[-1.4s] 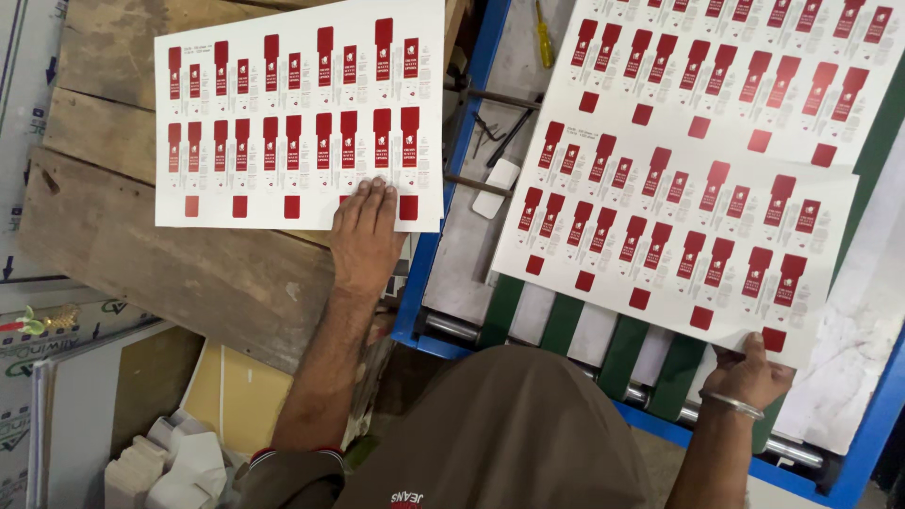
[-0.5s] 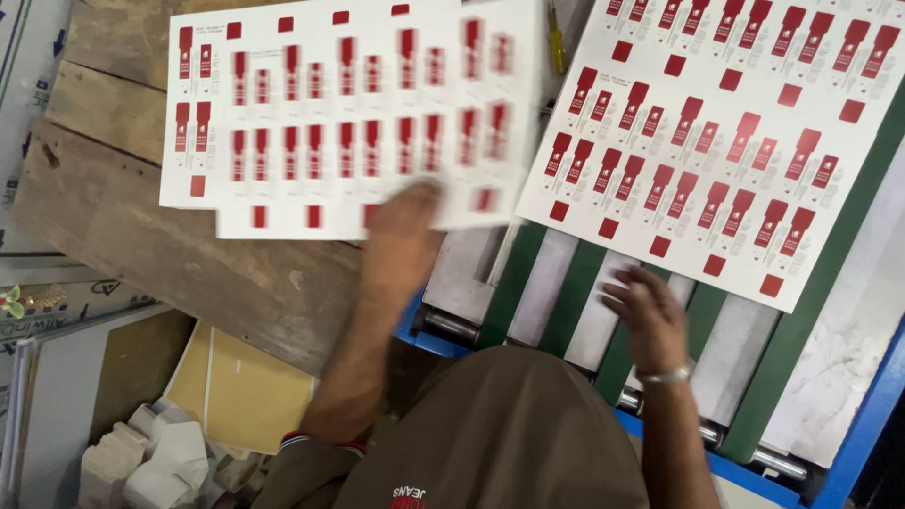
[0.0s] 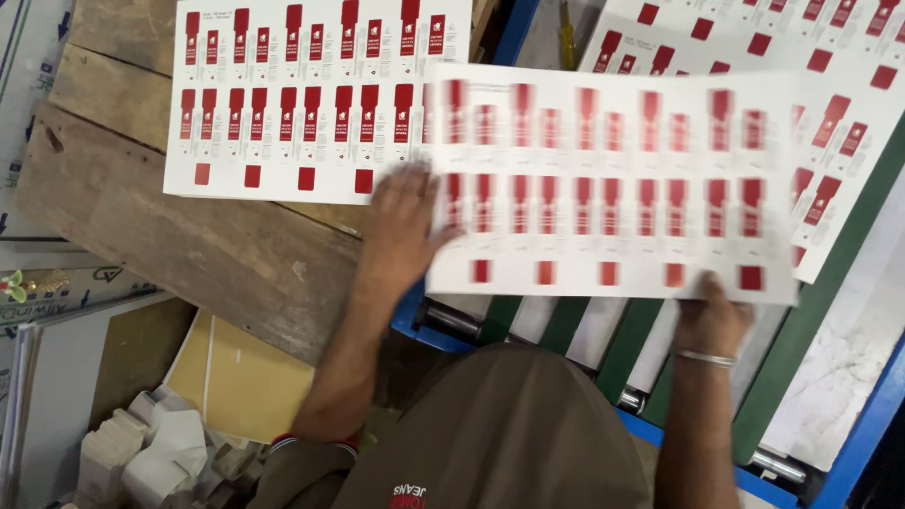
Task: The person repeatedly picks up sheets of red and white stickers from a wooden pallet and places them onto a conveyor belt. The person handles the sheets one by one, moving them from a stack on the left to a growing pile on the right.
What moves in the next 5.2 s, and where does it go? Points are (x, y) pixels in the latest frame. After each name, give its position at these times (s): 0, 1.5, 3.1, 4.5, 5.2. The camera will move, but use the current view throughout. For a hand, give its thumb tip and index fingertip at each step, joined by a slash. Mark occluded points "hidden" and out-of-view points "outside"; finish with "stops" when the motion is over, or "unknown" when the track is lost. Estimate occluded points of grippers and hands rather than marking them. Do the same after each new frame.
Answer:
red and white sticker sheet: (611, 184) outside stops
red and white sticker sheet: (311, 92) (294, 87) (334, 117) (773, 200) (771, 156)
left hand: (464, 234)/(437, 180) (426, 195)/(412, 158) (421, 209)/(398, 170) (425, 214)/(419, 184) (428, 244)/(422, 198)
right hand: (705, 275)/(733, 246) (731, 332)/(718, 325) unknown

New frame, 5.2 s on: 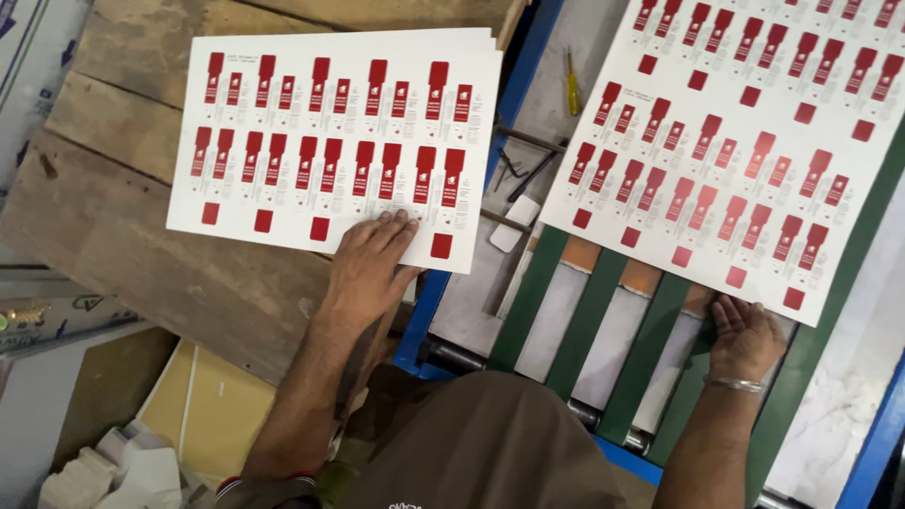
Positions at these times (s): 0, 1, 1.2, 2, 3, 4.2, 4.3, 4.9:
red and white sticker sheet: (710, 191) (735, 67) (735, 67) (735, 67) (735, 67) hidden hidden hidden
red and white sticker sheet: (334, 147) (517, 182) (668, 182) (695, 230) (710, 173) (748, 70) stops
red and white sticker sheet: hidden (231, 161) (231, 161) (332, 150) (311, 154) (706, 236) (703, 241) (694, 220)
left hand: (416, 268)/(411, 225) (524, 301)/(511, 246) (438, 263)/(412, 209) (396, 246)/(398, 217) (389, 256)/(384, 221) (427, 257)/(407, 210) (428, 252)/(408, 213) (417, 263)/(407, 222)
right hand: (761, 303)/(753, 295) (608, 276)/(626, 244) (715, 283)/(745, 257) (741, 317)/(758, 301) (673, 237)/(720, 219) (766, 330)/(790, 309) (765, 338)/(791, 319) (759, 321)/(747, 311)

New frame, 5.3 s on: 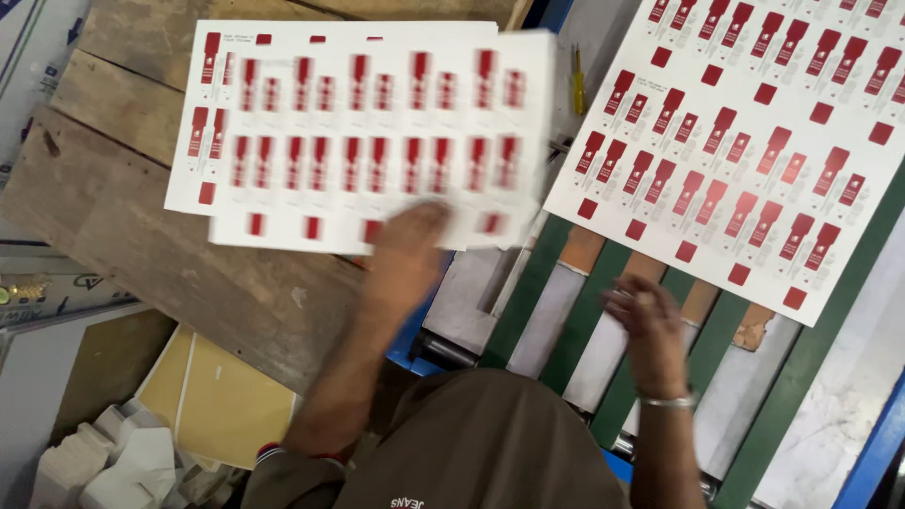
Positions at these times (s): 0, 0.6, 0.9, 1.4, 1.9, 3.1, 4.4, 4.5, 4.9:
red and white sticker sheet: (382, 141) (685, 212) (725, 248) (697, 252) (698, 226) (729, 66) stops
red and white sticker sheet: (202, 120) (202, 120) (202, 120) (332, 130) (330, 141) (697, 216) (729, 75) stops
red and white sticker sheet: hidden hidden hidden hidden hidden (329, 117) (327, 133) (327, 133) (402, 158)
left hand: (435, 249)/(446, 212) (438, 255)/(428, 202) (426, 245)/(422, 199) (418, 239)/(421, 209) (417, 257)/(413, 217) (439, 237)/(429, 196) (412, 246)/(409, 209) (403, 245)/(399, 206) (473, 268)/(482, 236)
right hand: (646, 300)/(636, 282) (749, 312)/(775, 289) (780, 348)/(794, 332) (750, 354)/(770, 335) (765, 339)/(749, 332) (783, 334)/(802, 316) (752, 341)/(737, 336) (737, 337)/(725, 333) (559, 310)/(551, 279)

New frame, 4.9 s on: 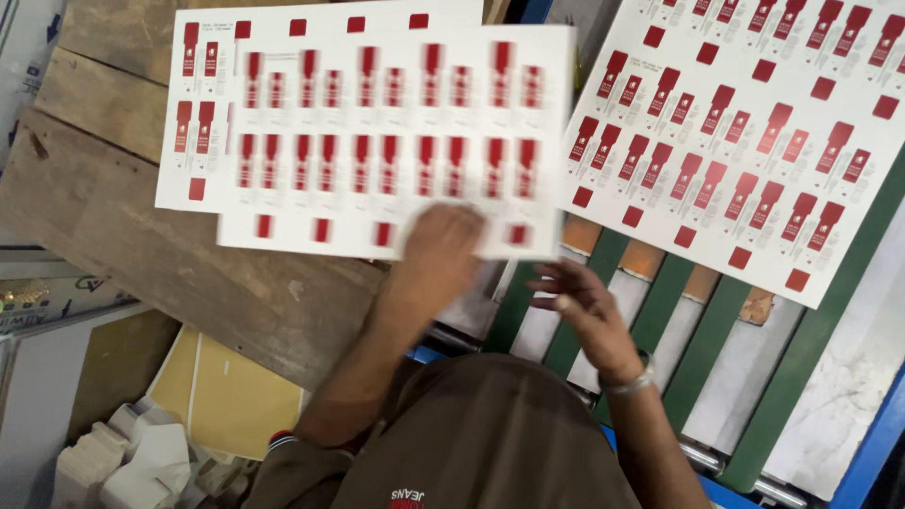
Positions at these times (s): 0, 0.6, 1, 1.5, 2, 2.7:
red and white sticker sheet: (393, 141) (705, 191) (693, 243) (693, 233) (719, 183) (719, 183)
red and white sticker sheet: (195, 110) (195, 110) (307, 106) (316, 109) (309, 113) (358, 116)
left hand: (473, 254)/(482, 221) (439, 230)/(421, 174) (418, 225)/(416, 185) (417, 229)/(420, 190) (396, 230)/(389, 189) (420, 235)/(432, 197)
right hand: (563, 298)/(554, 264) (767, 304)/(800, 277) (754, 351)/(779, 332) (758, 337)/(761, 320) (755, 329)/(747, 319) (654, 292)/(643, 274)

